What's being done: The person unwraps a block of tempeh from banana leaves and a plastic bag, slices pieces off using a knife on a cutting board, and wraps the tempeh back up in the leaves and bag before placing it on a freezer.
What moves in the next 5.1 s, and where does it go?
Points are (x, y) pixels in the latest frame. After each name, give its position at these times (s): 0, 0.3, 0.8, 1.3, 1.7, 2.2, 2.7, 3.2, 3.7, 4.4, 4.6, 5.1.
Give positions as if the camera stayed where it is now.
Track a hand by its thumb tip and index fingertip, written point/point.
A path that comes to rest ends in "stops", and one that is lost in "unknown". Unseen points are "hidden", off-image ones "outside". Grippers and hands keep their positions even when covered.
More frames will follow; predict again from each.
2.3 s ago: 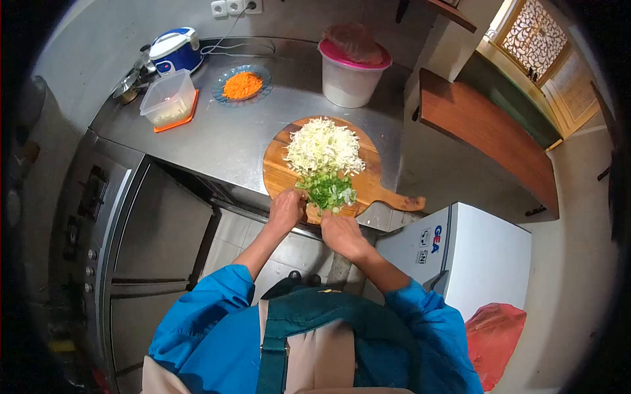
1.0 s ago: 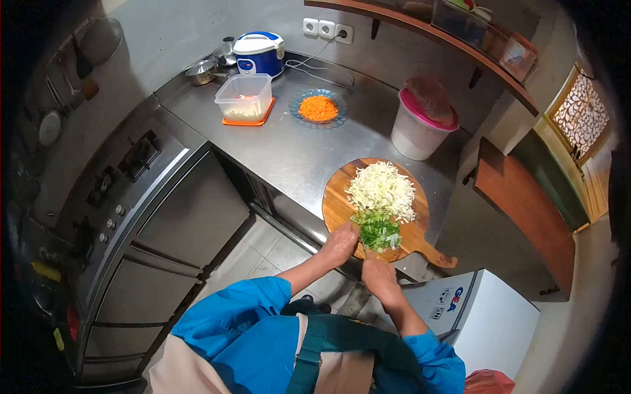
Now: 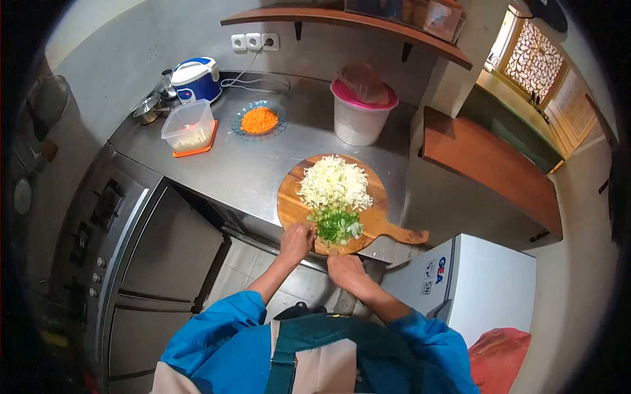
steel kitchen knife: (326, 246) (331, 246) (327, 246) (325, 245) (326, 245) (324, 244) (323, 246) (325, 245) (386, 226) (384, 221) (383, 221) (392, 222)
left hand: (312, 236)/(309, 233) (308, 242)/(312, 234) (311, 235)/(311, 233) (312, 237)/(310, 234) (310, 246)/(312, 240) (310, 238)/(306, 235) (309, 241)/(307, 238) (312, 239)/(311, 235) (308, 222)/(315, 212) (310, 210)/(319, 200) (342, 210)/(346, 203) (330, 210)/(334, 205)
right hand: (334, 260)/(336, 259) (341, 257)/(342, 255) (336, 259)/(338, 258) (334, 258)/(335, 258) (332, 257)/(333, 255) (334, 258)/(335, 256) (334, 261)/(335, 260) (333, 256)/(336, 254) (390, 230)/(389, 228) (382, 224)/(378, 217) (377, 223)/(371, 213) (398, 232)/(402, 223)

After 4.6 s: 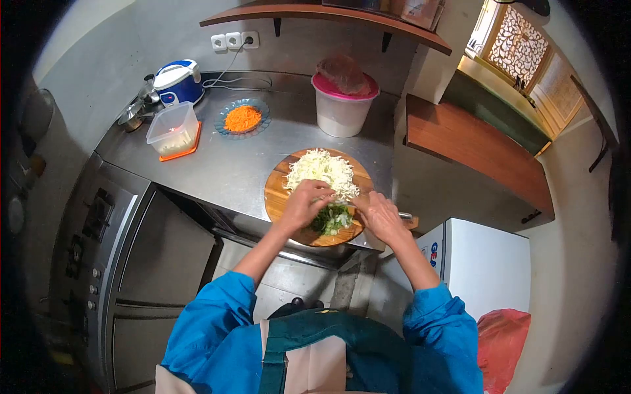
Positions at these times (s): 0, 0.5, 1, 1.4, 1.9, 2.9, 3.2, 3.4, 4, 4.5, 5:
steel kitchen knife: (371, 209) (382, 209) (384, 214) (359, 202) (314, 178) (320, 166) (304, 156) (305, 153) (294, 161) (302, 148) (302, 148)
round wooden cutting board: (319, 197) (319, 197) (320, 198) (313, 190) (291, 165) stops
blue glass plate of grated carrot: (243, 119) (243, 119) (243, 119) (242, 119) (236, 130) (233, 142) stops
left hand: (329, 200)/(332, 193) (318, 202)/(320, 196) (251, 170)/(252, 163) (227, 137)/(230, 140) (220, 149)/(223, 145) (193, 152)/(194, 157) (194, 145)/(201, 133) (202, 148)/(207, 143) (153, 134)/(143, 133) (153, 141)/(162, 148) (190, 156)/(193, 158)
right hand: (365, 211)/(358, 202) (386, 219)/(390, 210) (386, 229)/(395, 216) (369, 223)/(382, 214) (333, 209)/(346, 201) (339, 186)/(347, 185) (325, 185)/(337, 179) (327, 180)/(338, 179) (327, 178)/(340, 174) (336, 186)/(347, 186) (336, 191)/(340, 194)

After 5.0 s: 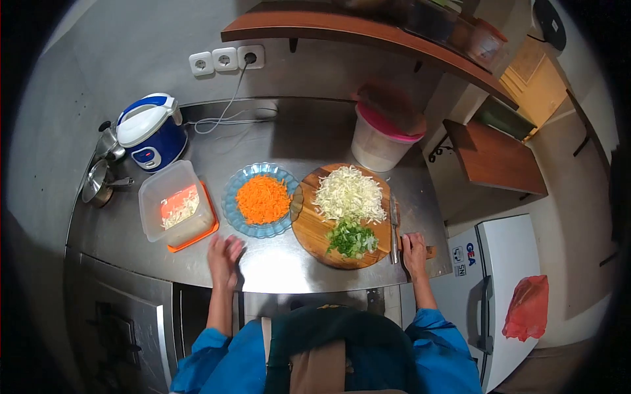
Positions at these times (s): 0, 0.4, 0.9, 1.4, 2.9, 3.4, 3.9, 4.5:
round wooden cutting board: (343, 216) (342, 220) (332, 234) (333, 227) stops
blue glass plate of grated carrot: (262, 200) (266, 184) (276, 170) (250, 210) stops
clear plastic container with orange lid: (177, 205) (177, 205) (177, 205) (177, 205) (196, 164) (261, 139) (286, 139) (287, 139)
left hand: (221, 239)/(218, 234) (243, 206)/(238, 199) (255, 191)/(249, 184) (228, 239)/(222, 229) (165, 166)/(175, 172) (236, 121)/(240, 126) (260, 120)/(263, 126) (214, 153)/(222, 159)
right hand: (405, 237)/(406, 237) (405, 232)/(409, 236) (399, 220)/(403, 223) (397, 209)/(402, 212) (408, 241)/(410, 236) (423, 228)/(426, 224) (404, 222)/(399, 229) (421, 216)/(423, 216)

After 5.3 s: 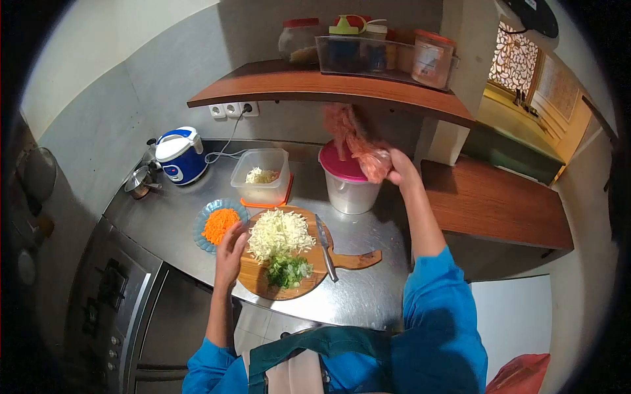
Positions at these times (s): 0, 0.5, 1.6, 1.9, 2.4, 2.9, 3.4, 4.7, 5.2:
pink translucent plastic bag: (359, 146) (368, 239) (383, 274) (381, 277) (383, 271) (382, 288) stops
white block of tempeh: hidden hidden (375, 277) (378, 280) (386, 281) (424, 277) (397, 264) (398, 254) (404, 259)
large green banana leaf wrapper: hidden hidden (378, 286) (379, 288) (386, 291) (418, 282) (396, 265) (401, 255) (406, 259)
left hand: (243, 236)/(243, 223) (364, 238)/(381, 237) (355, 269)/(369, 269) (354, 268)/(373, 270) (355, 265)/(368, 265) (353, 275)/(338, 267) (403, 283)/(394, 249) (386, 266)/(399, 250) (396, 276)/(402, 250)
right hand: (378, 140)/(366, 146) (399, 259)/(395, 251) (435, 286)/(432, 280) (411, 287)/(418, 275) (383, 291)/(398, 275) (435, 273)/(443, 260) (421, 253)/(421, 247) (410, 274)/(414, 269) (419, 263)/(424, 257)

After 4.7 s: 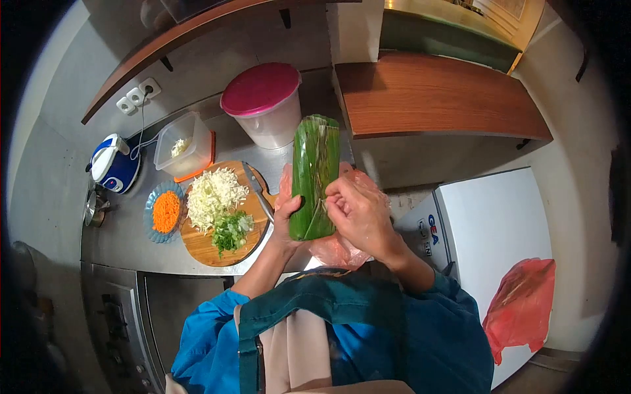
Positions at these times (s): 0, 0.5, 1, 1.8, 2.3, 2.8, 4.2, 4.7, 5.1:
white block of tempeh: (314, 178) (321, 182) (304, 180) (311, 174) (305, 174) (293, 176) (305, 184) (312, 188) (311, 194)
large green banana leaf wrapper: (314, 178) (322, 182) (320, 182) (322, 175) (310, 174) (296, 178) (306, 189) (316, 193) (324, 201)
left hand: (298, 198)/(318, 173) (311, 208)/(320, 171) (315, 214)/(306, 177) (303, 202)/(313, 188) (297, 193)/(313, 172) (297, 196)/(298, 166) (311, 196)/(290, 167) (324, 199)/(296, 165) (304, 198)/(302, 174)
right hand: (333, 200)/(335, 192) (339, 183)/(343, 174) (334, 188)/(345, 166) (364, 169)/(377, 165) (327, 203)/(328, 199) (333, 199)/(338, 197) (322, 207)/(324, 202) (333, 203)/(333, 202) (352, 196)/(350, 198)

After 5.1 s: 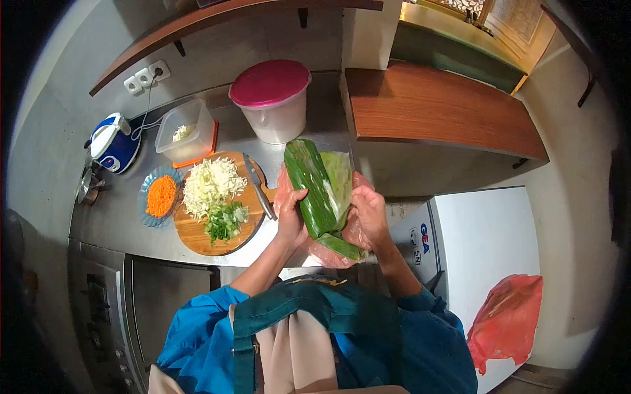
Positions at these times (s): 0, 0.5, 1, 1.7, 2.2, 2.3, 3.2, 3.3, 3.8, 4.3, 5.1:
white block of tempeh: (312, 189) (315, 189) (318, 199) (299, 206) (304, 209) stops
large green banana leaf wrapper: (323, 197) (334, 201) (340, 214) (348, 219) stops
small dark green banana leaf strip: hidden hidden (313, 174) (289, 180) (299, 188) (300, 188) (305, 188) (305, 188) (288, 193) (272, 194) (311, 183)
left hand: (305, 192)/(305, 169) (302, 176)/(317, 170) (295, 183)/(315, 178) (284, 187)/(279, 167) (296, 195)/(283, 174) (289, 194)/(281, 174) (298, 189)/(297, 184) (300, 187)/(297, 184) (286, 187)/(283, 188) (254, 194)/(260, 191) (278, 194)/(280, 189)
right hand: (351, 195)/(348, 198) (346, 203)/(340, 199) (338, 200)/(330, 201) (377, 201)/(371, 199) (387, 192)/(390, 191) (392, 184)/(395, 183) (322, 186)/(316, 186) (319, 184)/(316, 184) (307, 186)/(304, 183) (310, 188)/(307, 183) (323, 189)/(325, 183)

